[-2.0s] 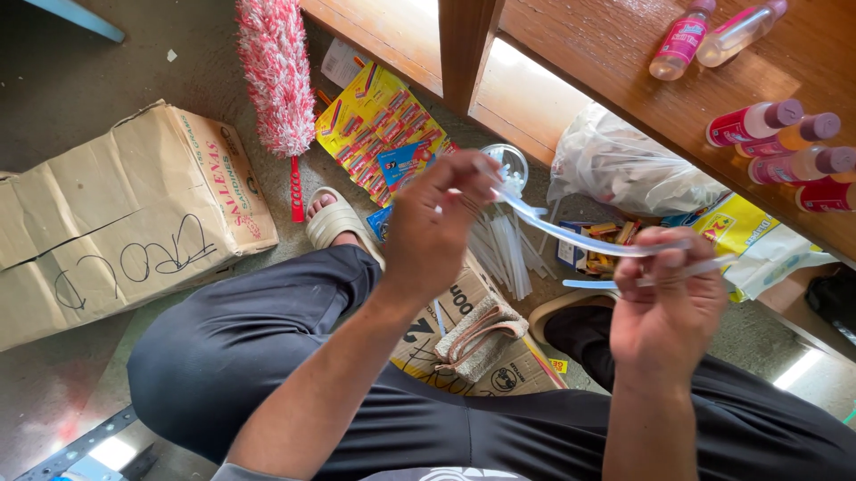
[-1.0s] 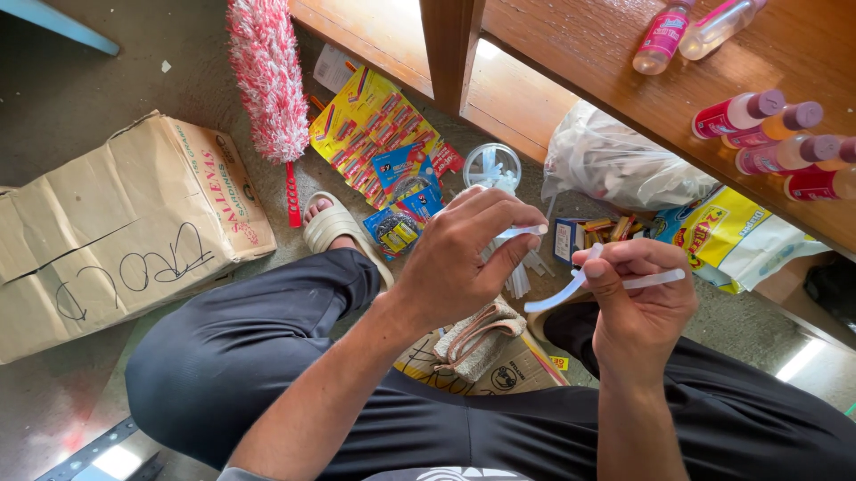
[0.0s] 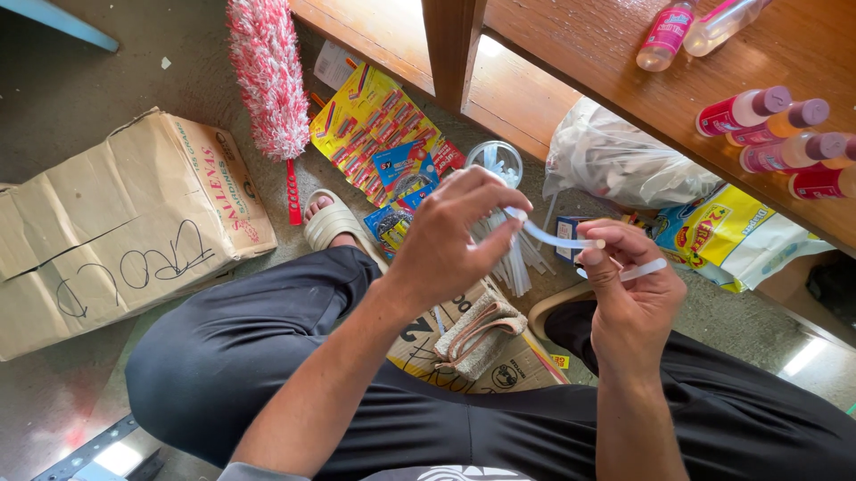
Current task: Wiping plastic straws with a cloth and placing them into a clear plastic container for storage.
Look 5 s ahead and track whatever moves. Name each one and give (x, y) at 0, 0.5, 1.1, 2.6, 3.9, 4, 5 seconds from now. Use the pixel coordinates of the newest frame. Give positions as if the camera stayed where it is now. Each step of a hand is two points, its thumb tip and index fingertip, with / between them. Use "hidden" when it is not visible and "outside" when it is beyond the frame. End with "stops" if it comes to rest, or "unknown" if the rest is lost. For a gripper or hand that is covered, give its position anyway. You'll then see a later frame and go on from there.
translucent plastic straw: (492, 220) (474, 172) (473, 171) hidden hidden hidden hidden
translucent plastic straw: (551, 239) (573, 233) (574, 236) (549, 267) (520, 221) (520, 221) (486, 171)
translucent plastic straw: hidden hidden hidden hidden (596, 238) (574, 251) (573, 239)
left hand: (518, 223)/(522, 211) (473, 173)/(471, 163) (469, 171)/(468, 160) (553, 252)/(562, 233) (540, 221)/(533, 207) (540, 222)/(532, 208) (489, 175)/(491, 159)
right hand: (590, 248)/(595, 231) (594, 248)/(612, 232) (593, 250)/(613, 233) (573, 253)/(580, 234) (595, 246)/(610, 234) (591, 247)/(607, 233) (586, 249)/(594, 233)

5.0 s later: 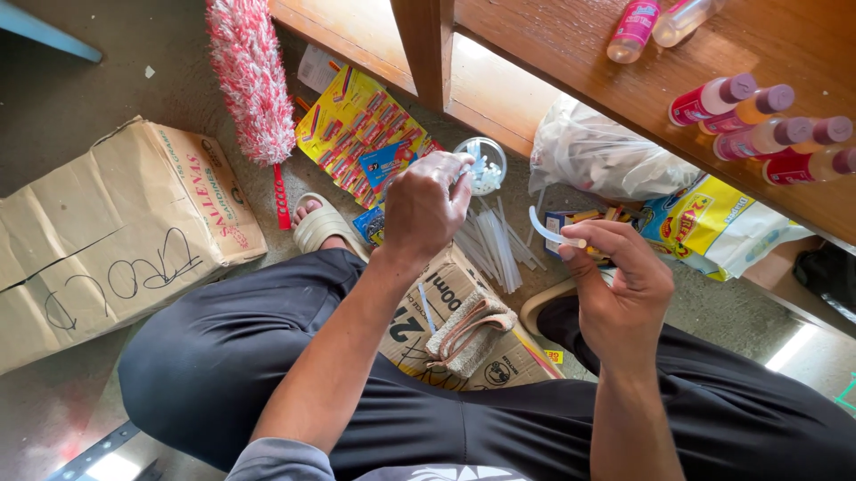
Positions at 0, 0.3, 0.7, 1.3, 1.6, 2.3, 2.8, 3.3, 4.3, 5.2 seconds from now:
translucent plastic straw: (551, 235) (552, 239) (546, 239) (543, 240) (543, 239) (542, 239) (544, 234) (503, 200) (454, 157) (465, 160)
left hand: (469, 175)/(470, 159) (465, 166)/(465, 153) (453, 172)/(455, 159) (455, 186)/(469, 171) (468, 178)/(488, 167) (459, 173)/(460, 162) (468, 168)/(464, 159) (502, 202)/(497, 191) (440, 149)/(436, 142) (453, 159)/(467, 142)
right hand: (564, 245)/(571, 228) (562, 247)/(568, 229) (550, 251)/(561, 234) (551, 249)/(560, 233) (554, 247)/(563, 232) (555, 249)/(562, 235) (562, 231)/(562, 220) (502, 210)/(510, 180) (506, 209)/(511, 197) (509, 210)/(515, 199)

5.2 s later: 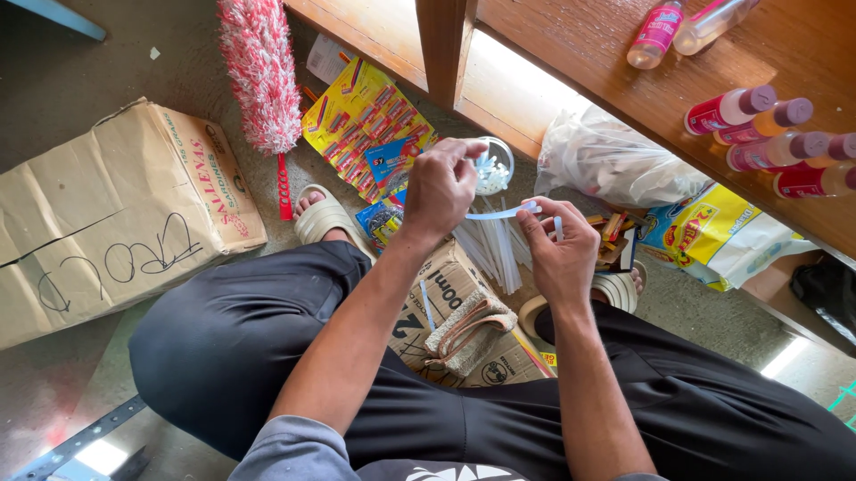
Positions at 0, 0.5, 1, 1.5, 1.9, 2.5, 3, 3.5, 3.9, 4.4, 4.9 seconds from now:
translucent plastic straw: (503, 214) (521, 212) (522, 221) (516, 220) (518, 219) (516, 218) (516, 219) (517, 218) (516, 218) (516, 217) (524, 209)
translucent plastic straw: (558, 228) (563, 230) (583, 237) (577, 237) (578, 237) (576, 238) stops
left hand: (467, 158)/(481, 143) (510, 216)/(530, 197) (469, 130)/(471, 130) (461, 137)/(463, 129) (462, 142)/(464, 133) (467, 145)/(468, 143) (463, 142)/(464, 138) (462, 143)/(464, 140) (465, 146)/(467, 142) (486, 153)/(493, 136) (540, 222)/(547, 206)
right hand: (520, 212)/(526, 201) (520, 215)/(525, 208) (549, 203)/(550, 201) (545, 204)/(546, 200) (544, 205)/(545, 202) (542, 205)/(543, 200) (541, 205)/(543, 200) (542, 205)/(543, 200) (541, 205)/(543, 200) (540, 205)/(541, 199) (526, 215)/(531, 211)

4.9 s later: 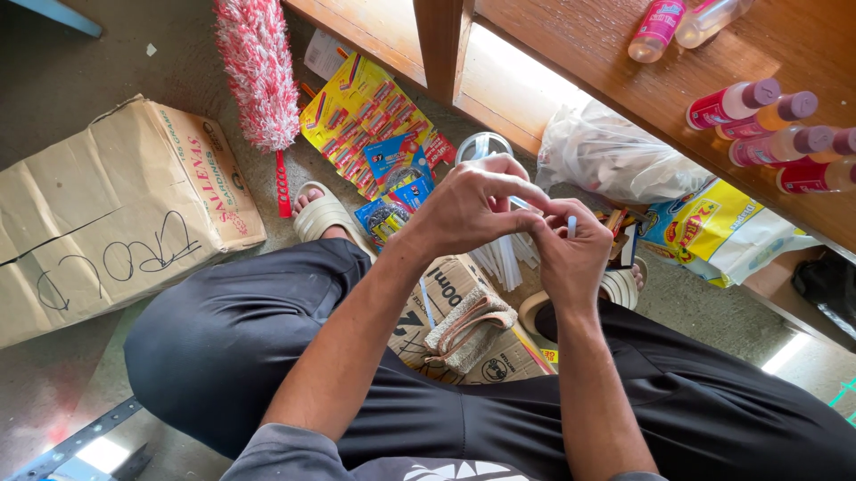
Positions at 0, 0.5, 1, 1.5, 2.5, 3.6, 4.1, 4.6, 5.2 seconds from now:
translucent plastic straw: (524, 206) (519, 192) (481, 146) hidden hidden hidden hidden hidden hidden
translucent plastic straw: (571, 230) (584, 237) (579, 237) (567, 248) (543, 221) (544, 202) (560, 226) (526, 204) (456, 136)
left hand: (540, 218)/(547, 202) (529, 189)/(525, 182) (479, 144)/(478, 138) (461, 142)/(458, 135) (552, 224)/(534, 214) (552, 213)/(533, 205) (555, 227)/(551, 214) (522, 182)/(517, 174) (454, 126)/(445, 127)
right hand: (526, 211)/(531, 207) (554, 199)/(579, 173) (557, 199)/(574, 177) (593, 204)/(579, 186) (530, 217)/(532, 205) (531, 231)/(556, 190) (551, 220)/(557, 208) (524, 221)/(530, 208) (543, 212)/(559, 179)

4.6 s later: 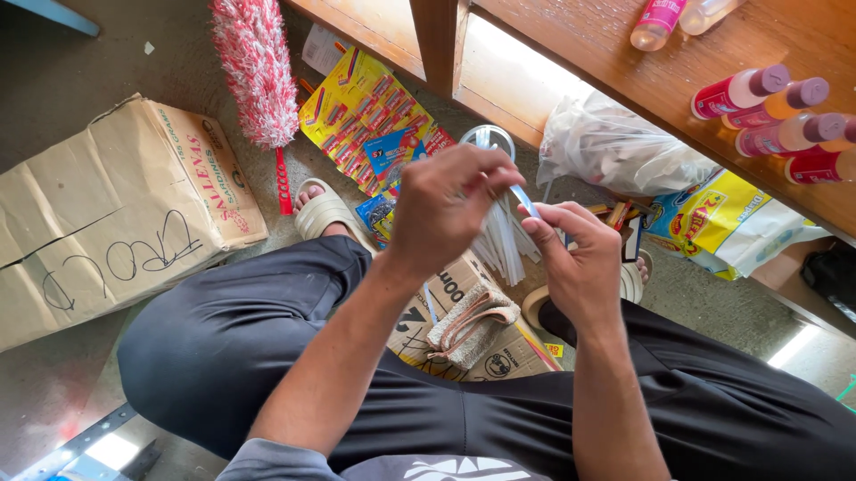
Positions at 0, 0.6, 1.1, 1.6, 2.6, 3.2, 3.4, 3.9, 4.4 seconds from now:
beige wiping cloth: (473, 323) (473, 323) (473, 323) (473, 323) (473, 323) (473, 323) (473, 323) (470, 330) (541, 274)
translucent plastic straw: (526, 203) (454, 132) (471, 156) hidden hidden hidden hidden hidden hidden
translucent plastic straw: hidden hidden hidden hidden hidden (465, 258) (507, 240) (543, 247) hidden
left hand: (520, 181)/(515, 174) (451, 122)/(443, 123) (467, 137)/(455, 116) (468, 168)/(467, 157) (428, 241)/(422, 231) (463, 230)/(463, 227) (497, 199)/(498, 194) (488, 314)/(500, 292) (540, 249)/(545, 204)
right hand: (524, 220)/(531, 206) (543, 211)/(560, 175) (547, 213)/(559, 186) (563, 222)/(574, 195) (543, 218)/(552, 192) (475, 243)/(476, 224) (502, 221)/(489, 215) (553, 216)/(551, 189) (545, 239)/(541, 225)

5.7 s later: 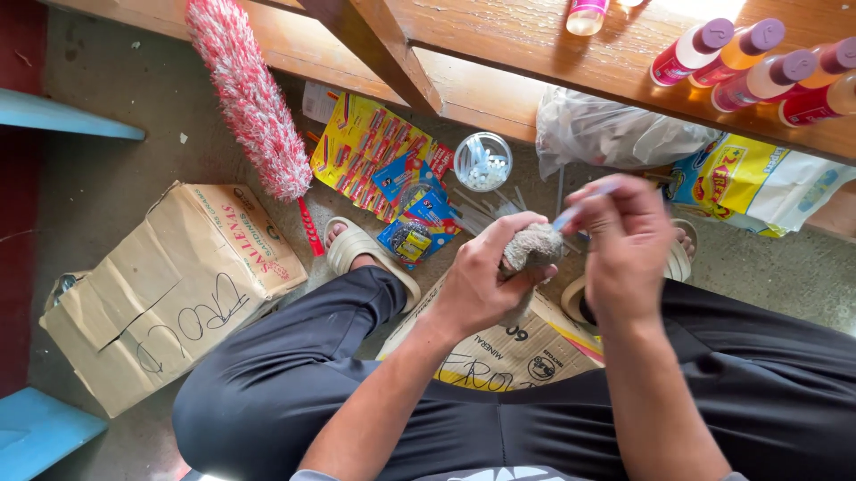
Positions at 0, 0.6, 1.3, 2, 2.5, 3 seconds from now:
beige wiping cloth: (530, 254) (455, 243) (441, 230) (476, 238) (487, 240) (472, 225)
translucent plastic straw: (575, 210) (611, 182) (516, 231) (522, 226) (531, 232) (507, 231)
left hand: (553, 270)/(540, 222) (490, 229)/(480, 205) (461, 206)/(440, 188) (477, 209)/(469, 181) (508, 221)/(492, 197) (501, 213)/(474, 189)
right hand: (607, 193)/(610, 185) (711, 176)/(703, 172) (574, 200)/(598, 164) (515, 230)/(508, 212) (516, 239)/(511, 227) (514, 240)/(506, 229)

